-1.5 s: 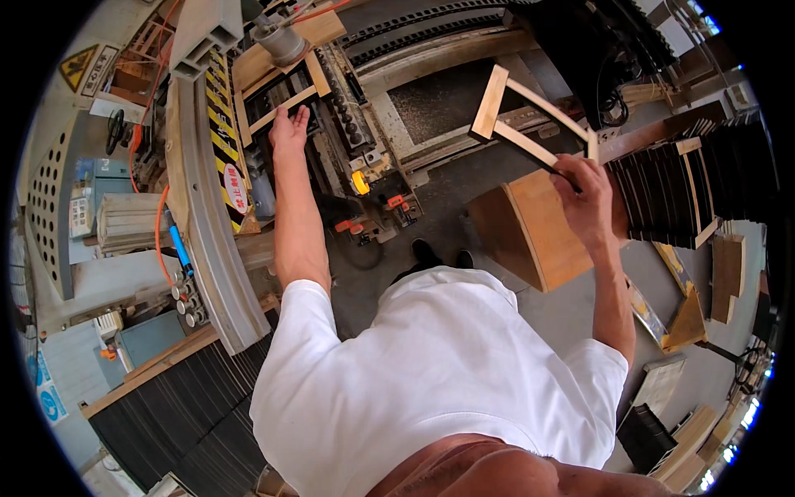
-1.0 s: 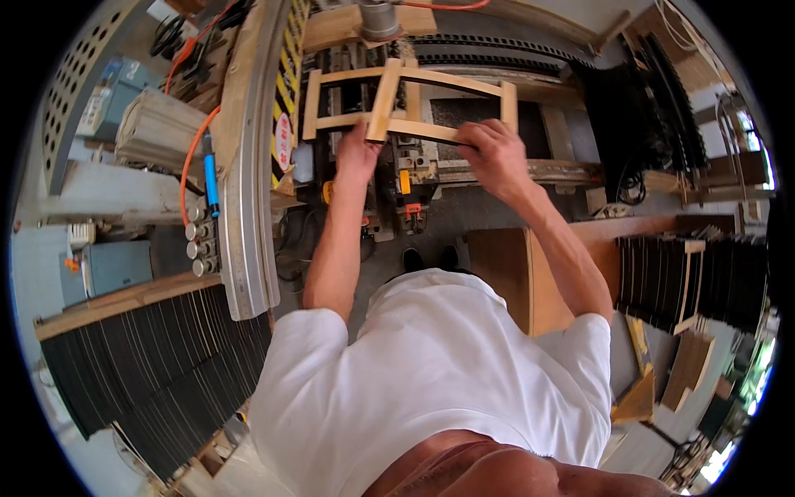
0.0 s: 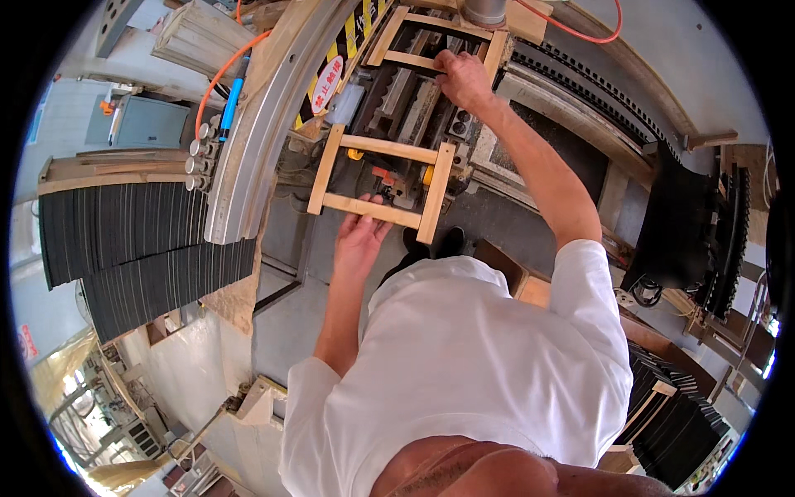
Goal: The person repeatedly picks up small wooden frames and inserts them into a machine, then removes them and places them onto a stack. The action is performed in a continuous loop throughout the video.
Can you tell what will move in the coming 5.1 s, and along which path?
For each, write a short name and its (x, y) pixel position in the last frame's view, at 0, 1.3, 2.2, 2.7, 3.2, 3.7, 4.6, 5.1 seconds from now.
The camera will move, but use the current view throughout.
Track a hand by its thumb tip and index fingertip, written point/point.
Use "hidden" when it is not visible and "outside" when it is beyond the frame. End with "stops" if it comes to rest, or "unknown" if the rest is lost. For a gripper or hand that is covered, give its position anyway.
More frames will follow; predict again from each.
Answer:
small wooden frame: (381, 181) (353, 212) (358, 223) (305, 252) (120, 354) (86, 267) hidden hidden
small wooden frame: (440, 45) (443, 32) (431, 29) (446, 25) (433, 43) (440, 32) stops
left hand: (367, 215)/(368, 196) (343, 238)/(343, 224) (353, 247)/(352, 236) (304, 283)/(297, 265) (126, 393)/(119, 373) (81, 301)/(86, 297) (99, 340)/(96, 340) (351, 243)/(359, 226)
right hand: (443, 78)/(441, 65) (439, 57)/(425, 35) (433, 58)/(418, 34) (438, 58)/(424, 31) (393, 79)/(378, 56) (377, 231)/(377, 217) (413, 269)/(416, 255) (638, 389)/(647, 394)

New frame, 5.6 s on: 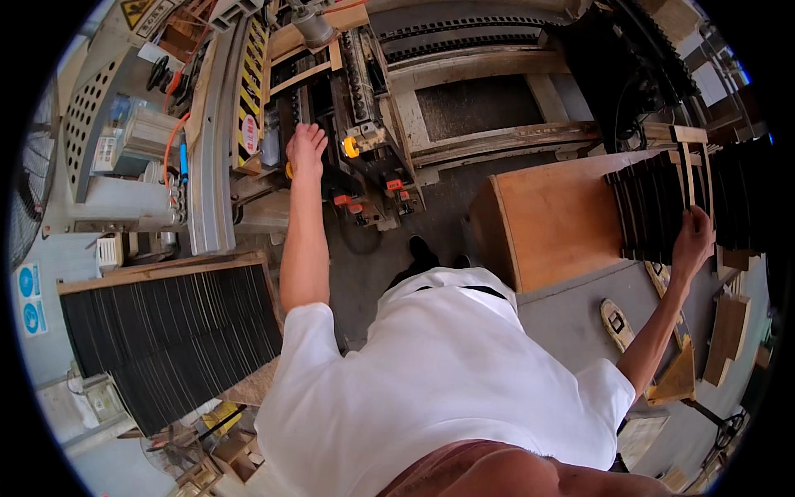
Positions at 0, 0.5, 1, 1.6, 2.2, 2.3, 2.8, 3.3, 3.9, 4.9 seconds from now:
small wooden frame: (302, 65) (305, 70) (311, 107) (321, 140) (336, 172) (339, 173) (328, 206) (328, 225) (333, 243) (198, 380)
small wooden frame: (696, 183) (451, 73) (296, 100) (296, 76) (300, 68) (300, 69) (296, 72) (299, 67) (301, 67) (295, 63)
left hand: (300, 124)/(308, 125) (301, 86)/(309, 90) (323, 134)/(324, 127) (324, 169)/(324, 159) (336, 217)/(333, 205) (338, 218)/(334, 206) (330, 246)/(326, 233) (324, 260)/(323, 249) (332, 273)/(329, 267) (222, 417)/(217, 409)
right hand: (688, 212)/(693, 206) (496, 132)/(492, 121) (338, 120)/(332, 111) (329, 93)/(321, 89) (317, 84)/(311, 81) (315, 84)/(310, 82) (317, 84)/(308, 76) (315, 80)/(307, 74) (312, 79)/(298, 74) (317, 73)/(303, 62)

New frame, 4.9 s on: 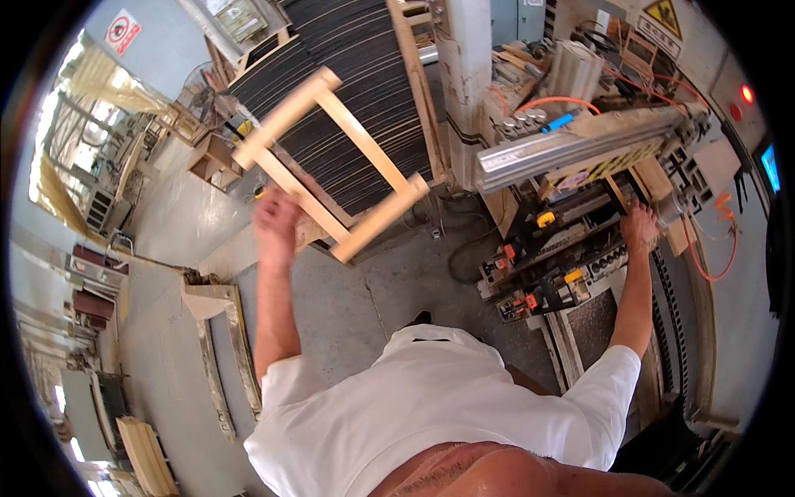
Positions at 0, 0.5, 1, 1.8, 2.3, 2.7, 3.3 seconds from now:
small wooden frame: (333, 164) (250, 58) (269, 44) hidden hidden hidden hidden
small wooden frame: (636, 195) (635, 203) (635, 203) (635, 203) (635, 203) (635, 203) (624, 207)
small wooden frame: outside outside outside outside outside outside (641, 323)
left hand: (293, 194)/(299, 184) (218, 70)/(228, 68) (228, 69)/(238, 66) (298, 146)/(304, 135) (501, 283)/(505, 276) (579, 231)/(576, 230) (606, 205)/(602, 212)
right hand: (629, 218)/(636, 202) (600, 223)/(610, 216) (555, 284)/(564, 280) (575, 402)/(585, 401) outside outside (607, 355)/(616, 355)

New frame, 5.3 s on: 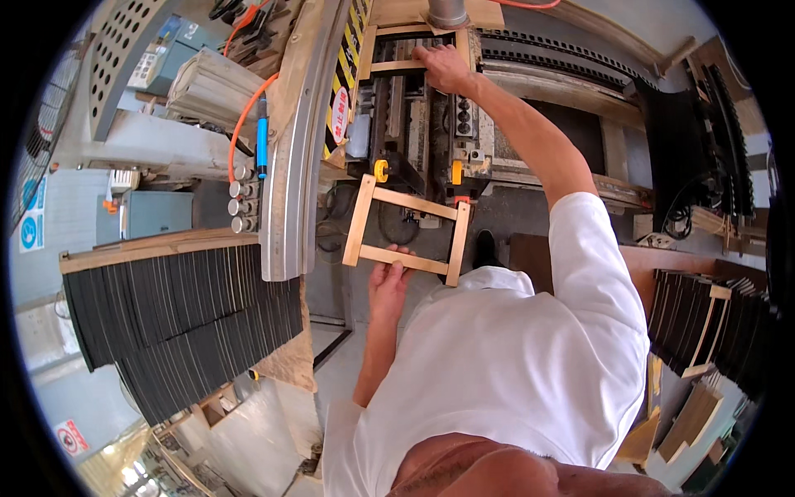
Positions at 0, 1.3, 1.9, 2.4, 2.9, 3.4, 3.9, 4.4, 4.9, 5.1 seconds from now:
small wooden frame: (407, 231) (402, 251) (332, 322) (153, 413) (118, 353) hidden hidden hidden hidden hidden
small wooden frame: (708, 329) (708, 329) (708, 329) (708, 329) (708, 329) (708, 329) (708, 332) (714, 315) (661, 218) (591, 160)
left hand: (397, 263)/(396, 246) (400, 273)/(394, 263) (339, 340)/(330, 326) (164, 448)/(157, 435) (121, 395)/(126, 382) (285, 360)/(298, 353) (419, 279)/(423, 276) (419, 189)/(423, 188) (401, 60)/(410, 69) (396, 71)/(404, 75)
right hand: (432, 68)/(417, 55) (426, 73)/(417, 60) (429, 71)/(425, 57) (389, 84)/(389, 65) (422, 207)/(422, 197) (492, 245)/(493, 233) (699, 317)/(706, 323) (703, 332)/(707, 329) (647, 275)/(652, 272) (594, 215)/(597, 212)

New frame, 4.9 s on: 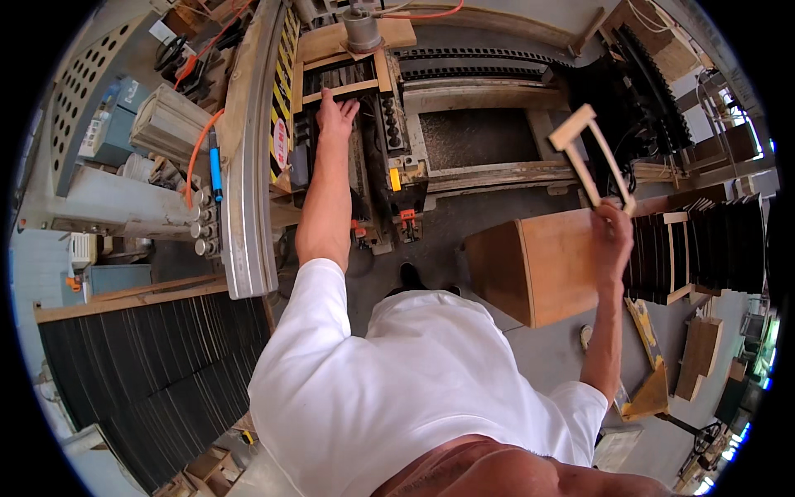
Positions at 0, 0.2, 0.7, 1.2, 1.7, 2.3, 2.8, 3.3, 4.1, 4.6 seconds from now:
small wooden frame: (342, 77) (336, 84) (346, 130) (350, 160) (359, 222) (329, 277) (336, 285) (350, 284) (231, 430) (119, 468)
small wooden frame: (594, 162) (512, 130) (348, 123) (339, 95) (333, 78) (337, 76) (334, 82) (332, 77) (330, 74) (338, 77)
left hand: (325, 89)/(335, 98) (323, 101)/(330, 105) (350, 161)/(349, 153) (348, 192)/(344, 180) (357, 268)/(350, 253) (327, 311)/(323, 299) (329, 312)/(324, 304) (347, 309)/(343, 303) (250, 455)/(236, 444) outside/(129, 488)
right hand: (598, 216)/(600, 210) (529, 178)/(530, 173) (372, 150)/(369, 140) (362, 116)/(357, 106) (352, 97)/(347, 93) (358, 92)/(347, 84) (350, 98)/(336, 88) (350, 92)/(336, 86) (355, 90)/(340, 78) (326, 133)/(324, 124)

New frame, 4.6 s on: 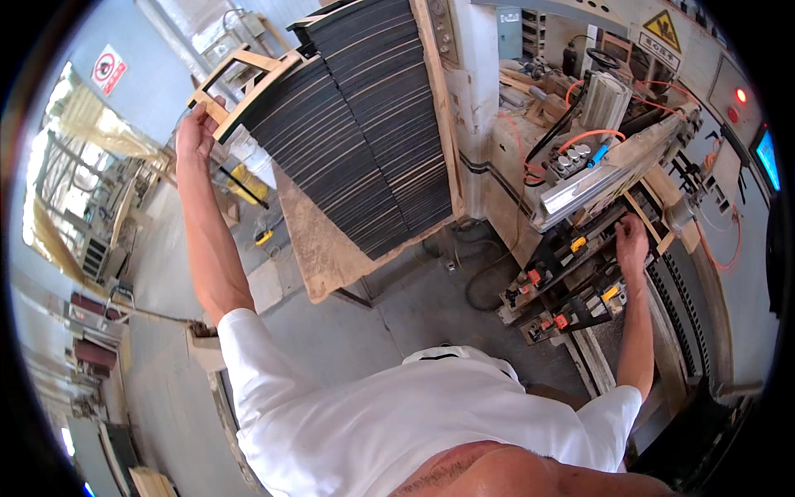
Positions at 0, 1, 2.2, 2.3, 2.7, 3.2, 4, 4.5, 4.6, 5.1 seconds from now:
small wooden frame: (241, 87) (259, 80) hidden hidden hidden hidden hidden hidden hidden hidden
small wooden frame: (651, 211) (651, 211) (651, 211) (651, 211) (645, 212) (630, 240) (598, 276) (567, 285) (557, 282) (526, 278)
small wooden frame: outside outside outside outside (677, 382) (635, 236) (636, 221) (633, 215) (632, 214) (629, 209)
left hand: (202, 104)/(212, 99) (248, 96)/(233, 98) (619, 242)/(613, 245) (627, 227)/(619, 232) (629, 211)/(624, 216) (606, 251)/(610, 249) (553, 291)/(558, 283) (519, 298)/(525, 290) (510, 295)/(516, 288) (486, 284)/(490, 281)
right hand: (620, 226)/(625, 221) (585, 349)/(588, 347) outside outside (647, 411)/(655, 408) (626, 265)/(633, 259) (636, 240)/(638, 234) (637, 231)/(639, 229) (640, 229)/(643, 227) (637, 230)/(641, 212)

